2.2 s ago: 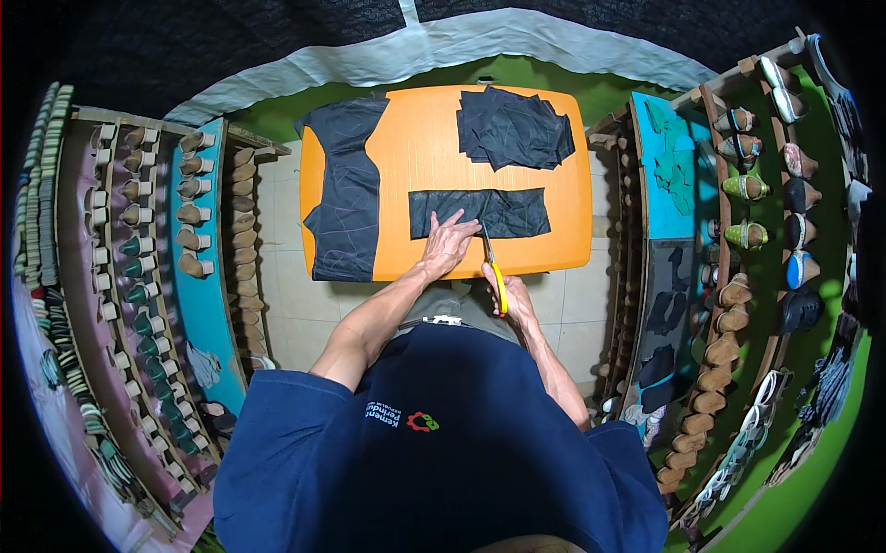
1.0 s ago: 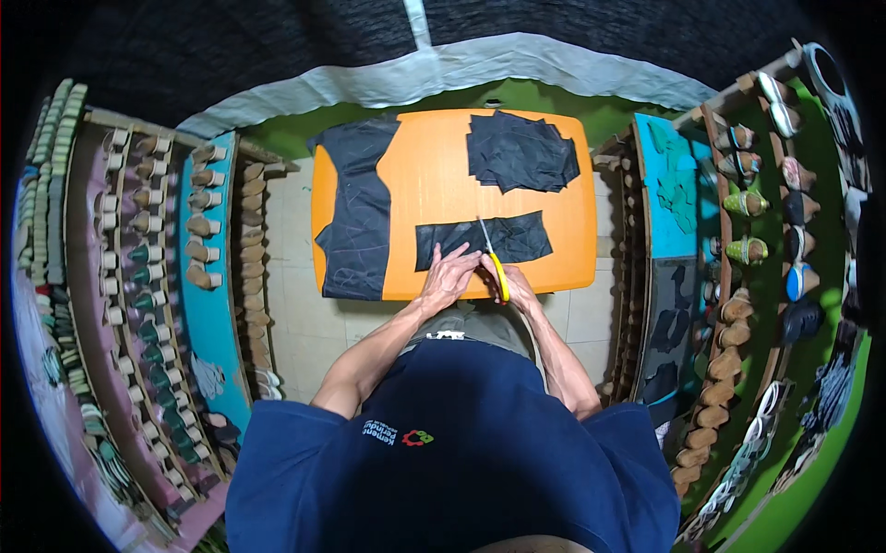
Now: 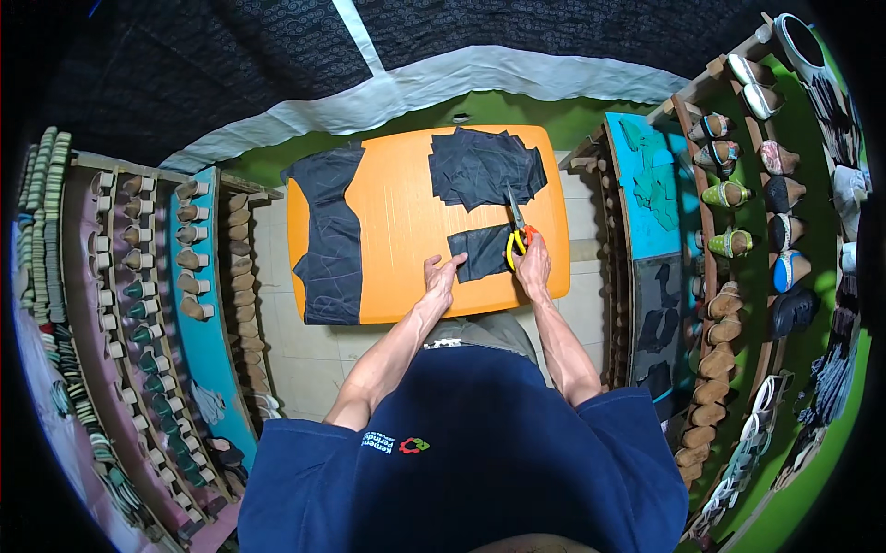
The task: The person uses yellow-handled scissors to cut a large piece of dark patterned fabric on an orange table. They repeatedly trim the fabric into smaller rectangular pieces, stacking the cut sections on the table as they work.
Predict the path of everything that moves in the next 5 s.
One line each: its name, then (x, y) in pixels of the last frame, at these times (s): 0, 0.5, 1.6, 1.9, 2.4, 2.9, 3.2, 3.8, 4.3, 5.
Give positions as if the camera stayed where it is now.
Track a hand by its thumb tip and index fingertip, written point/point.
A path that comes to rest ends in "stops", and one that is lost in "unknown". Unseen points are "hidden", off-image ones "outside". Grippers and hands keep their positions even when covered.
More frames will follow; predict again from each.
small rectangular dark fabric pieces: (485, 252) (488, 251) (450, 256) (430, 252) (431, 252) (427, 250) (410, 258) (430, 246) (483, 178) (482, 173)
left hand: (464, 257)/(438, 257) (485, 249)/(470, 242) (409, 282)/(437, 269) (408, 275)/(420, 249) (425, 280)/(408, 242) (428, 277)/(412, 245) (397, 243)/(422, 245) (415, 249)/(406, 230) (469, 194)/(467, 170) (470, 186)/(467, 160)
right hand: (506, 251)/(530, 232) (506, 252)/(528, 238) (474, 236)/(473, 229) (462, 251)/(455, 232) (444, 269)/(443, 240) (442, 243)/(432, 218) (428, 264)/(421, 253) (444, 248)/(448, 245) (503, 180)/(515, 174) (491, 187)/(491, 169)

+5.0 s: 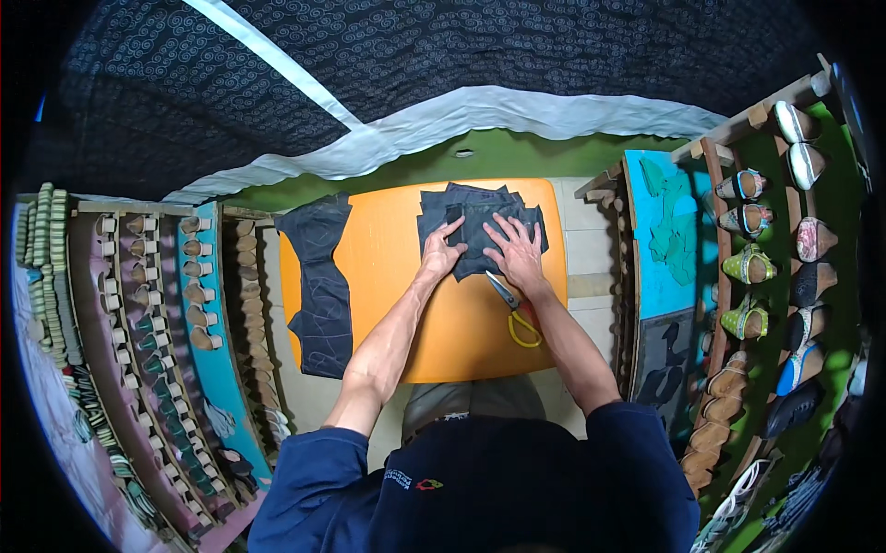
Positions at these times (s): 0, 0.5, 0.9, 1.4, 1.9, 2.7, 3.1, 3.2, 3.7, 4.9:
small rectangular dark fabric pieces: (478, 232) (400, 276) (366, 295) (366, 286) (494, 231) hidden hidden hidden hidden hidden
stack of dark fabric cuttings: (482, 216) (472, 229) (472, 231) (473, 222) (612, 217) (489, 238) stops
left hand: (465, 247)/(463, 216) (403, 301)/(387, 271) (369, 309)/(351, 287) (368, 299)/(352, 272) (484, 244)/(475, 214) (464, 242)/(464, 226) (474, 247)/(474, 222) (479, 250)/(475, 222) (480, 257)/(470, 222) (495, 264)/(476, 222)
right hand: (487, 250)/(488, 229) (491, 228)/(497, 186) (488, 227)/(489, 198) (497, 219)/(484, 198) (633, 226)/(633, 206) (502, 232)/(496, 219) (495, 228)/(493, 209) (490, 229)/(493, 209) (523, 189)/(489, 220) (497, 232)/(501, 208)

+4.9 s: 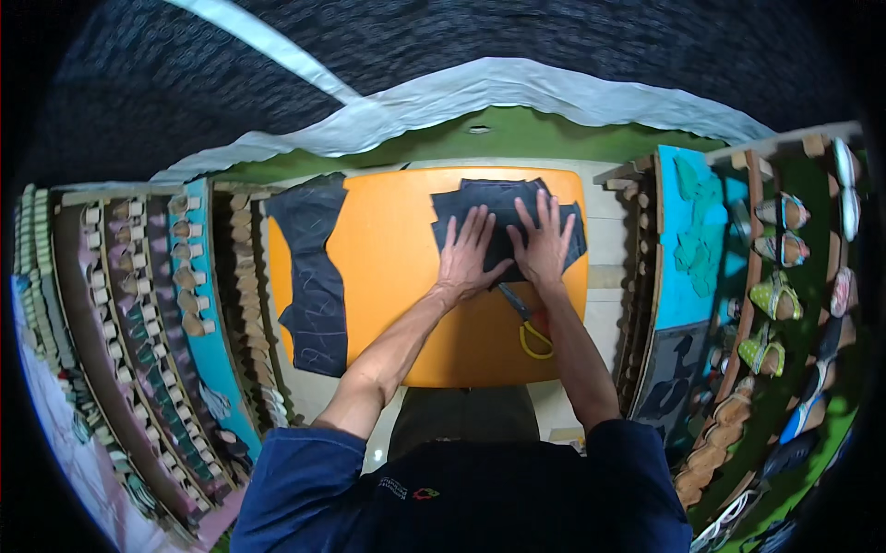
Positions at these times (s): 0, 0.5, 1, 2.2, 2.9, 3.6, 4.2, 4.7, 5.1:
yellow and orange handled scissors: (527, 322) (527, 322) (531, 311) (431, 328) (410, 234) (390, 280) (358, 362) (346, 333) (341, 321)
large dark patterned fabric: (314, 272) (314, 272) (328, 273) (354, 288) (373, 294) (396, 274) (383, 278) (385, 273) (387, 271)
left hand: (509, 263)/(491, 214) (483, 262)/(466, 214) (322, 337)/(292, 333) (343, 344)/(349, 323) (352, 443)/(354, 403) (440, 406)/(447, 380) (339, 300)/(338, 282) (342, 273)/(340, 255) (347, 272)/(343, 257)
right hand: (514, 228)/(521, 200) (520, 230)/(536, 197) (534, 320)/(545, 301) (423, 326)/(443, 310) (386, 249)/(397, 234) (409, 283)/(407, 257) (348, 364)/(368, 354) (335, 331)/(353, 332) (327, 316)/(349, 322)

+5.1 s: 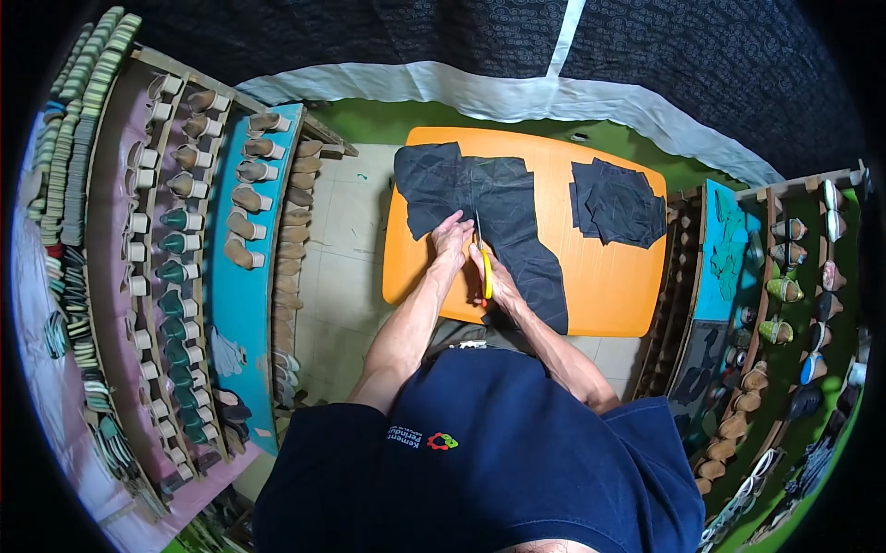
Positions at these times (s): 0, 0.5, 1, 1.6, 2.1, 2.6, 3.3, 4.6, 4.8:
yellow and orange handled scissors: (483, 256) (485, 246) (481, 232) (479, 206) (475, 190) (486, 174) (658, 235) (693, 330) (690, 242)
large dark patterned fabric: (509, 228) (513, 228) (512, 226) (515, 222) (517, 212) (521, 226) (516, 244) (631, 289) (589, 268)
dark fabric offcut panel: hidden hidden hidden hidden hidden (446, 209) (637, 191) (635, 202) (635, 202)
left hand: (467, 223)/(460, 211) (464, 220)/(457, 210) (464, 220)/(457, 209) (461, 219)/(455, 209) (463, 217)/(455, 208) (462, 258)/(445, 229) (498, 244)/(487, 222) (594, 281)/(594, 267) (527, 240)/(525, 224)
right hand: (474, 248)/(474, 266) (475, 242)/(473, 253) (471, 225)/(469, 239) (468, 197)/(467, 219) (464, 180)/(468, 196) (462, 186)/(483, 176) (647, 227)/(667, 232) (673, 325)/(690, 308) (679, 254)/(699, 233)

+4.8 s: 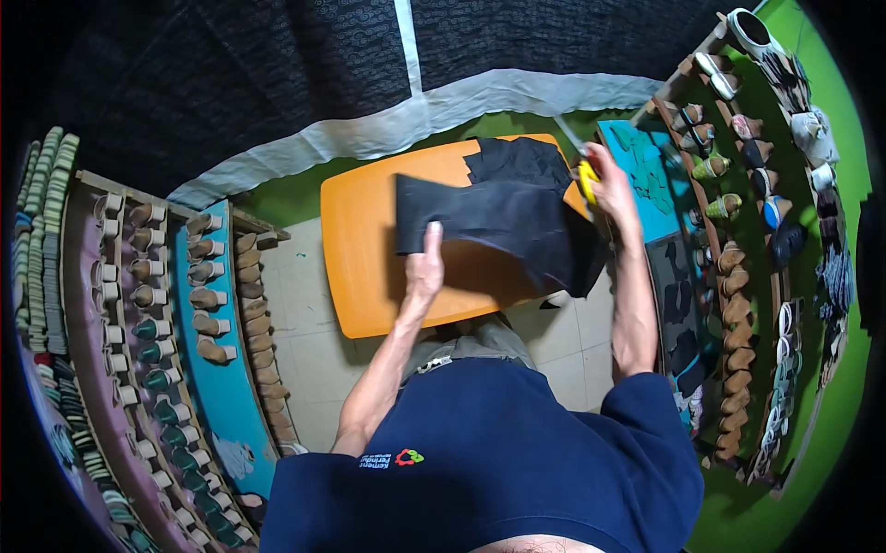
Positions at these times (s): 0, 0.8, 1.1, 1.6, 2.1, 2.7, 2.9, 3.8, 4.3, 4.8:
yellow and orange handled scissors: (584, 166) (544, 295) (546, 300) (542, 288) (546, 281) (538, 277) (536, 277) (540, 272) (540, 258) (544, 252)
large dark patterned fabric: (501, 227) (426, 256) (455, 252) (470, 251) (472, 247) (470, 250) (472, 251) (470, 254) (469, 251) (450, 254)
left hand: (436, 225)/(433, 217) (297, 278)/(295, 293) (381, 294)/(377, 266) (511, 278)/(508, 264) (519, 262)/(519, 255) stops
right hand: (580, 181)/(589, 154) (532, 302)/(554, 292) (539, 308)/(557, 316) (539, 290)/(543, 311) (543, 276)/(539, 303) (535, 275)/(531, 301) (531, 276)/(532, 301) (536, 269)/(537, 293) (536, 255)/(536, 282) (538, 249)/(542, 274)

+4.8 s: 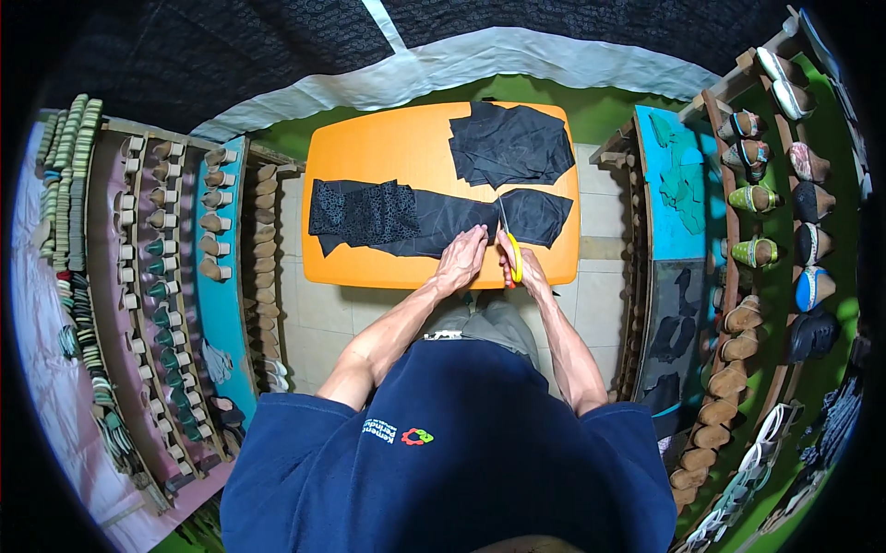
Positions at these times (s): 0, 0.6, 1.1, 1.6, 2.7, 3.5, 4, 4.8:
yellow and orange handled scissors: (511, 239) (510, 218) (520, 213) (459, 293) (429, 283) (428, 267) (429, 261) (435, 240)
left hand: (483, 242)/(483, 228) (441, 239)/(419, 213) (328, 214)/(323, 212) (407, 256)/(409, 246) (423, 257)/(426, 251) stops
right hand: (502, 235)/(505, 263) (491, 240)/(506, 237) (508, 231)/(524, 229) (444, 300)/(463, 307) (419, 284)/(430, 310) (416, 270)/(425, 296) (419, 259)/(428, 287) (423, 238)/(433, 268)

